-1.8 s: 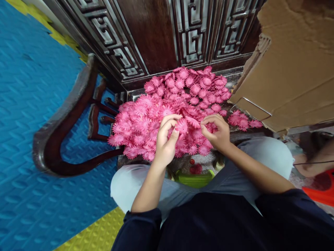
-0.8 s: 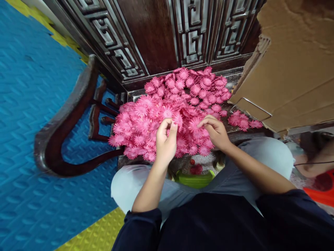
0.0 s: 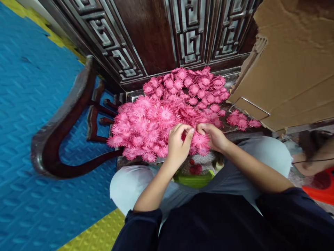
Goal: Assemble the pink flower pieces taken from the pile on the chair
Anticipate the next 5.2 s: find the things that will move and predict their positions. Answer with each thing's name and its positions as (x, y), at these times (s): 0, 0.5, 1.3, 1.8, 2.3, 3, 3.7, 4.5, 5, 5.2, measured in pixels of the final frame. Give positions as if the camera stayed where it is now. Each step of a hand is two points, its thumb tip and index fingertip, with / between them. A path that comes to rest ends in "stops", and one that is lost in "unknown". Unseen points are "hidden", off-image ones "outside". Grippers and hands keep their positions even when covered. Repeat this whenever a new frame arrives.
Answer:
pink layered fabric flower: (199, 139) (195, 138) (197, 137) (197, 135) (195, 136) (195, 135) (198, 128) (191, 132) (194, 132) (194, 131)
left hand: (193, 129)/(192, 133) (193, 127)/(192, 132) (197, 132)/(195, 132) (194, 131)/(194, 130) (191, 133)/(191, 134) (194, 130)/(191, 132) (153, 115)/(149, 116) (184, 127)/(183, 122) (145, 114)/(138, 111) (167, 120)/(163, 117)
right hand: (199, 126)/(204, 135) (192, 134)/(204, 136) (195, 133)/(205, 136) (196, 131)/(206, 134) (195, 133)/(205, 134) (194, 133)/(193, 131) (198, 123)/(198, 123) (193, 132)/(192, 131) (193, 129)/(192, 128) (193, 128)/(191, 126)

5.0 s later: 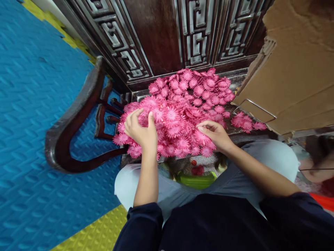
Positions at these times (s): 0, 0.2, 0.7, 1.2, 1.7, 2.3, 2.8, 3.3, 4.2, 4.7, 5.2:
left hand: (151, 114)/(145, 110) (173, 119)/(169, 116) (196, 132)/(195, 125) (195, 132)/(196, 135) (200, 136)/(199, 135) (200, 136)/(196, 138) (206, 140)/(194, 143) (203, 139)/(190, 142) (155, 114)/(150, 114) (198, 134)/(196, 134) (154, 117)/(143, 110)
right hand: (198, 129)/(197, 128) (198, 129)/(196, 127) (199, 133)/(198, 125) (203, 132)/(203, 132) (202, 133)/(203, 131) (202, 132)/(205, 124) (200, 140)/(196, 139) (205, 141)/(202, 143) (205, 124)/(207, 124) (201, 130)/(203, 129) (196, 131)/(195, 131)

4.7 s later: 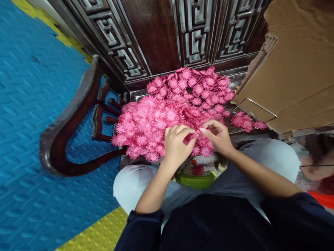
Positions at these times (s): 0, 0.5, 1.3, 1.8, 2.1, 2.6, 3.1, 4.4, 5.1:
pink layered fabric flower: (199, 133) (198, 132) (219, 109) hidden hidden hidden hidden hidden hidden
pink spiky flower piece: hidden hidden hidden hidden (218, 99) (195, 129) (194, 127) (196, 127) (196, 125)
left hand: (198, 135)/(196, 135) (152, 118)/(141, 111) (147, 118)/(144, 112) (162, 122)/(162, 118) (168, 126)/(168, 121) (193, 132)/(191, 129) (187, 130)/(185, 127) (197, 135)/(197, 131) (198, 135)/(195, 132)
right hand: (201, 130)/(203, 130) (196, 131)/(195, 131) (220, 111)/(217, 107) (222, 110)/(226, 102) (212, 102)/(215, 100) (195, 130)/(196, 130) (200, 130)/(202, 123) (198, 131)/(198, 135) (201, 128)/(201, 133)

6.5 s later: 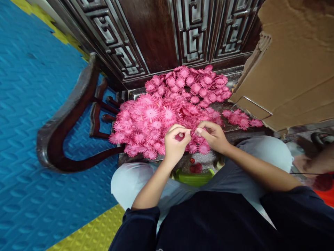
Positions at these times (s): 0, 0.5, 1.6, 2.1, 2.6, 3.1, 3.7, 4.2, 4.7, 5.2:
left hand: (189, 131)/(190, 135) (191, 131)/(189, 138) (192, 133)/(193, 134) (188, 135)/(189, 136) (186, 134)/(187, 134) (189, 134)/(190, 134) (192, 133)/(191, 132) (191, 132)/(190, 127) (188, 132)/(188, 123) (184, 131)/(185, 122)
right hand: (196, 130)/(199, 135) (196, 130)/(197, 136) (196, 128)/(199, 133) (195, 131)/(196, 136) (194, 130)/(193, 134) (190, 136)/(194, 136) (194, 132)/(194, 135) (194, 131)/(194, 136) (192, 132)/(194, 137) (191, 133)/(194, 132)

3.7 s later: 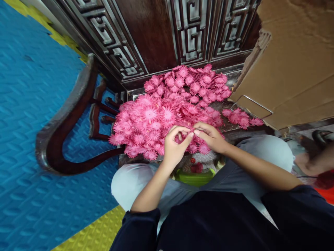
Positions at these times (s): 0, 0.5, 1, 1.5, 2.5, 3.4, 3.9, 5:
left hand: (192, 134)/(191, 133) (191, 132)/(190, 128) (188, 132)/(187, 123) (183, 131)/(185, 122) (189, 133)/(189, 126) (194, 134)/(193, 132) (193, 134)/(193, 136) (190, 131)/(193, 131)
right hand: (193, 132)/(194, 135) (193, 132)/(194, 136) (192, 132)/(194, 137) (191, 133)/(193, 132) (194, 135)/(196, 132) (195, 135)/(196, 133) (192, 139)/(195, 135) (195, 134)/(196, 133)

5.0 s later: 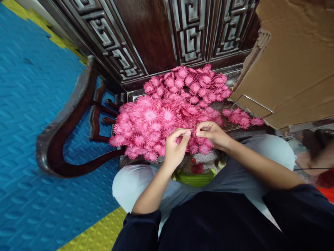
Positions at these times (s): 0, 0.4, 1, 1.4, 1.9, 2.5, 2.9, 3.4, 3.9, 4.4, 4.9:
pink spiky flower piece: (194, 132) (193, 132) (193, 134) (195, 138) (197, 138) (197, 137) (191, 133) (192, 130) (192, 130) (191, 130) (190, 132)
left hand: (190, 132)/(193, 132) (189, 133)/(191, 134) (190, 134)/(191, 139) (194, 138)/(191, 140) (194, 141)/(194, 138) (194, 137)/(195, 138) (188, 133)/(189, 134) (190, 132)/(189, 133) (191, 132)/(189, 131) (186, 131)/(188, 132) (188, 134)/(189, 136)
right hand: (195, 135)/(196, 133) (195, 135)/(197, 134) (193, 137)/(195, 136) (198, 140)/(199, 139) (200, 142)/(201, 140) (201, 141)/(201, 138) (192, 135)/(195, 134) (196, 131)/(195, 128) (196, 132)/(195, 129) (195, 131)/(194, 128) (192, 136)/(192, 132)

